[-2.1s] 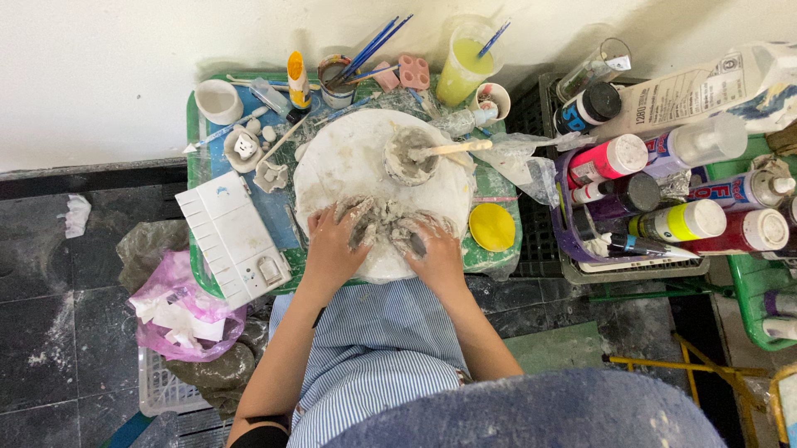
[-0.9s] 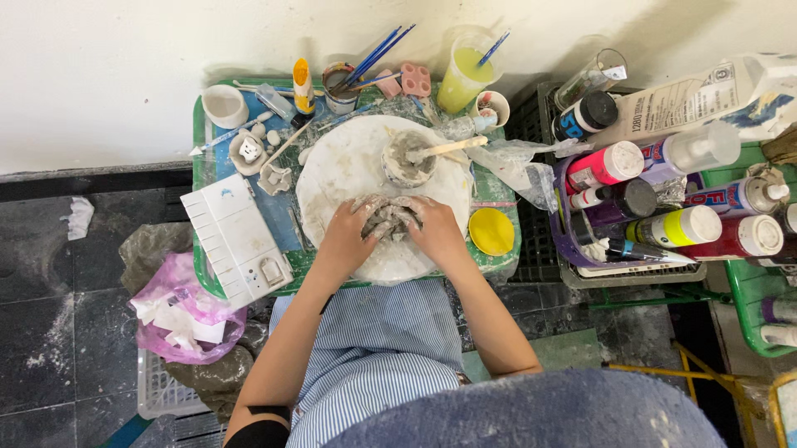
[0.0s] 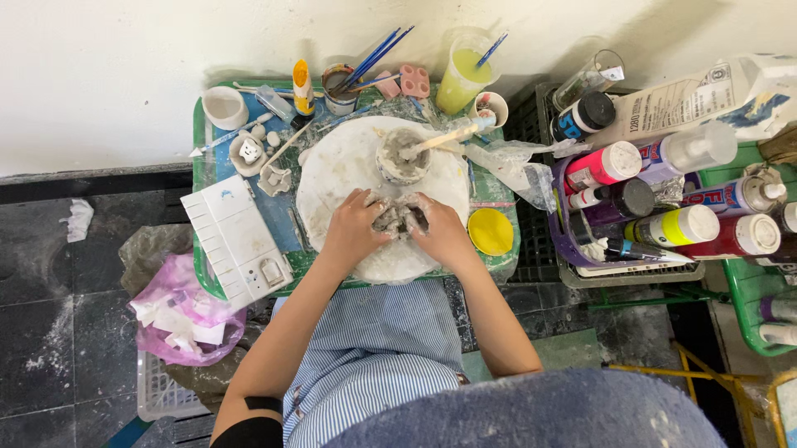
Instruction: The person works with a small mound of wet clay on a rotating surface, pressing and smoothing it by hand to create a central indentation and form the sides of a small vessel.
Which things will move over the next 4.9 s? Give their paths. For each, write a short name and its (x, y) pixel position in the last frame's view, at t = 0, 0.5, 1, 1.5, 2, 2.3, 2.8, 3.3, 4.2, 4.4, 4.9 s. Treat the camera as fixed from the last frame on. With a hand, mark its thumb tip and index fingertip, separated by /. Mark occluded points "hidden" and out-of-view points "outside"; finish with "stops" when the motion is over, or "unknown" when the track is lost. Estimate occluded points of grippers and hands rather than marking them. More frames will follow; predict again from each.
left hand: (386, 236)/(381, 208) (386, 235)/(381, 206) (387, 233)/(379, 206) (385, 233)/(378, 202) (384, 231)/(378, 202) (384, 231)/(380, 199) (392, 229)/(386, 205) (385, 221)/(383, 202) (378, 239)/(370, 220) stops
right hand: (411, 227)/(413, 194) (430, 213)/(435, 188) (439, 203)/(439, 182) (434, 206)/(439, 183) (431, 206)/(445, 171) (428, 211)/(439, 174) (409, 232)/(402, 205) (416, 226)/(412, 208) (408, 230)/(399, 202) (415, 233)/(401, 201) (409, 227)/(405, 200)

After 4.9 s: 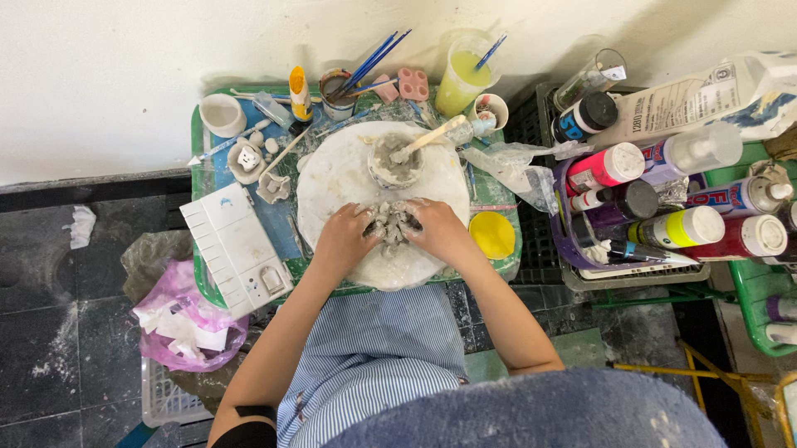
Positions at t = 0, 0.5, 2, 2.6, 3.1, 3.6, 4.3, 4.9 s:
left hand: (377, 238)/(368, 222) (354, 223)/(350, 202) (355, 248)/(353, 212) (374, 232)/(371, 207) (374, 242)/(368, 209) (372, 232)/(365, 210) (378, 226)/(368, 216) (361, 215)/(358, 208)
right hand: (405, 233)/(399, 206) (413, 235)/(401, 205) (425, 219)/(420, 196) (406, 218)/(394, 201) (398, 230)/(391, 204) (392, 232)/(391, 199) (391, 235)/(387, 203) (410, 226)/(389, 187)

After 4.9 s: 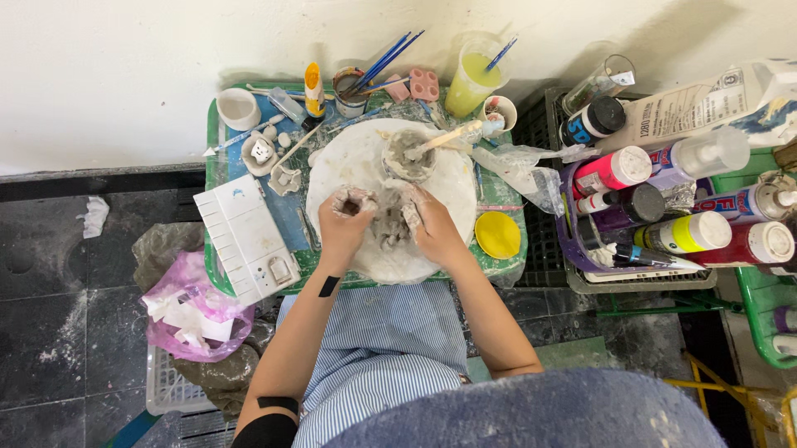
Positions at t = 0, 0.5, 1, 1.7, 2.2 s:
left hand: (372, 207)/(369, 199) (361, 223)/(364, 195) (371, 247)/(367, 215) (387, 232)/(374, 203) (386, 230)/(380, 206)
right hand: (420, 219)/(402, 179) (428, 221)/(427, 202) (448, 223)/(439, 206) (411, 224)/(401, 195) (415, 218)/(395, 198)

